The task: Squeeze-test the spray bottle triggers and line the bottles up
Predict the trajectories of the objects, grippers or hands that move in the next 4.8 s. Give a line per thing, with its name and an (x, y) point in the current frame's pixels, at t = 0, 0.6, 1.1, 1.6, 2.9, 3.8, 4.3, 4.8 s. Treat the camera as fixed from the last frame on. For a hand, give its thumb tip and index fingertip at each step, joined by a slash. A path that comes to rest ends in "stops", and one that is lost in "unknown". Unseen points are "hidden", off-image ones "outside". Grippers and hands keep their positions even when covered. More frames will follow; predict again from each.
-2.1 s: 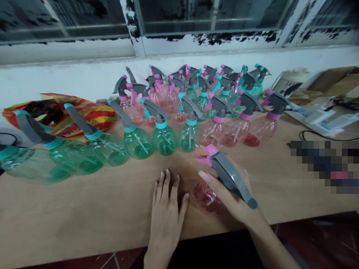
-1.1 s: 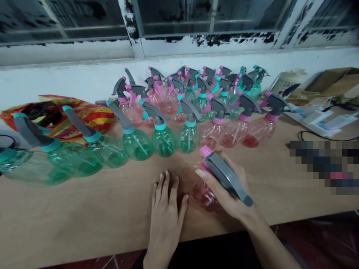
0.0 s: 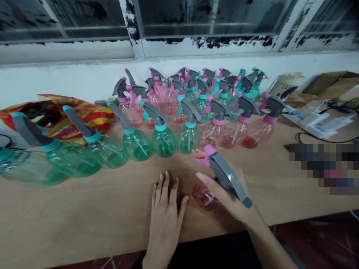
pink spray bottle: (213, 186) (215, 190) (212, 195) (210, 190) (287, 151) (298, 115) (290, 123) (290, 123)
left hand: (183, 196)/(178, 178) (182, 195)/(178, 178) (196, 212)/(183, 180) (208, 211)/(194, 179) (222, 196)/(210, 166) (226, 185)/(227, 164) (150, 185)/(138, 167) (6, 215)/outside
right hand: (199, 176)/(198, 165) (197, 174)/(203, 180) (196, 195)/(196, 166) (204, 198)/(210, 159) (289, 159)/(284, 150) (286, 116)/(280, 114) unknown

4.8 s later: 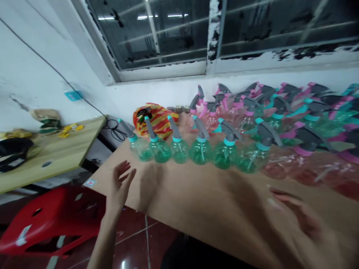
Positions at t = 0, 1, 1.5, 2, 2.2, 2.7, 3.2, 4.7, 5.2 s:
green spray bottle: (138, 144) (129, 170) (219, 195) (331, 218) (322, 216) (344, 217) (342, 215) (331, 215) (333, 215)
left hand: (137, 168)/(129, 163) (142, 177)/(130, 165) (229, 213)/(209, 183) unknown
right hand: (270, 207)/(268, 197) (221, 218)/(224, 208) (253, 220)/(255, 196) (292, 207)/(300, 178) (300, 197)/(306, 179) (306, 196)/(307, 182) (302, 195)/(305, 191) (294, 195)/(297, 186) (295, 199)/(297, 177)

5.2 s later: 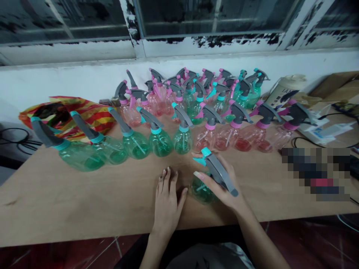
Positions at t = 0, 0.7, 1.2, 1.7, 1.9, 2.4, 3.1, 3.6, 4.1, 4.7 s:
green spray bottle: (208, 182) (208, 181) (206, 182) (205, 183) (205, 182) (205, 183) (205, 183) (204, 184) (204, 184) (201, 186)
right hand: (197, 175)/(197, 157) (198, 173)/(197, 158) (194, 173)/(196, 168) (196, 176)/(194, 160) (196, 176)/(194, 160) (197, 174)/(194, 160) (195, 177)/(193, 165) (196, 177)/(193, 160) (195, 174)/(192, 167) (192, 182)/(192, 161)

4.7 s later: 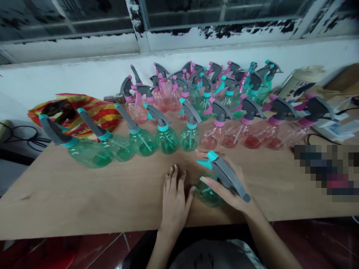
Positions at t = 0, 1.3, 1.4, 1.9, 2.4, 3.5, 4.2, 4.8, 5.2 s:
green spray bottle: (214, 185) (191, 187) (175, 194) (72, 208) (47, 176) (51, 158) stops
green spray bottle: (84, 149) (84, 149) (84, 149) (84, 149) (84, 149) (80, 203) (190, 194) (213, 185) (210, 182)
left hand: (190, 187)/(186, 172) (195, 206)/(183, 176) (187, 207)/(174, 177) (83, 218)/(63, 201) (49, 184)/(38, 172) (48, 222)/(52, 198) (200, 217)/(185, 178) (183, 189)/(175, 168) (182, 189)/(175, 169)
right hand: (203, 180)/(202, 159) (178, 181)/(180, 162) (156, 188)/(160, 166) (80, 212)/(84, 171) (74, 163)/(79, 146) (67, 205)/(76, 193) (182, 202)/(181, 171) (203, 172)/(198, 160) (198, 171)/(196, 159)

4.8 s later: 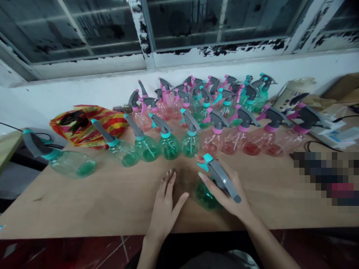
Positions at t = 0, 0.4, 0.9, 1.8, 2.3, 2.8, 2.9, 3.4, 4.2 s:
green spray bottle: (212, 188) (209, 185) (206, 185) (205, 184) (199, 185) (198, 185) (199, 185) (197, 185) (199, 187)
left hand: (184, 194)/(177, 172) (184, 193)/(177, 174) (184, 193)/(178, 174) (184, 193)/(179, 176) (181, 193)/(178, 178) (176, 191)/(179, 178) stops
right hand: (202, 175)/(198, 164) (198, 174)/(196, 163) (194, 175)/(193, 167) (194, 175)/(193, 169) (189, 176)/(185, 167) (186, 177)/(183, 167) (188, 176)/(183, 163) (189, 176)/(180, 159) (186, 175)/(186, 176)

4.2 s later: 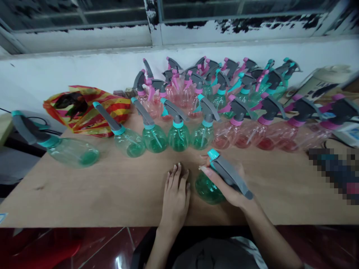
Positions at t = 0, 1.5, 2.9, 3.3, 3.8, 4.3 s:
green spray bottle: (216, 182) (213, 181) (212, 181) (208, 179) (205, 179) (206, 184)
left hand: (185, 183)/(187, 170) (186, 183)/(188, 170) (186, 184)/(188, 170) (185, 184)/(187, 170) (180, 183)/(185, 169) (190, 194)/(186, 177)
right hand: (203, 169)/(203, 170) (204, 170)/(200, 159) (200, 175)/(202, 151) (197, 173)/(197, 158) (193, 168)/(195, 165) (190, 185)/(195, 157)

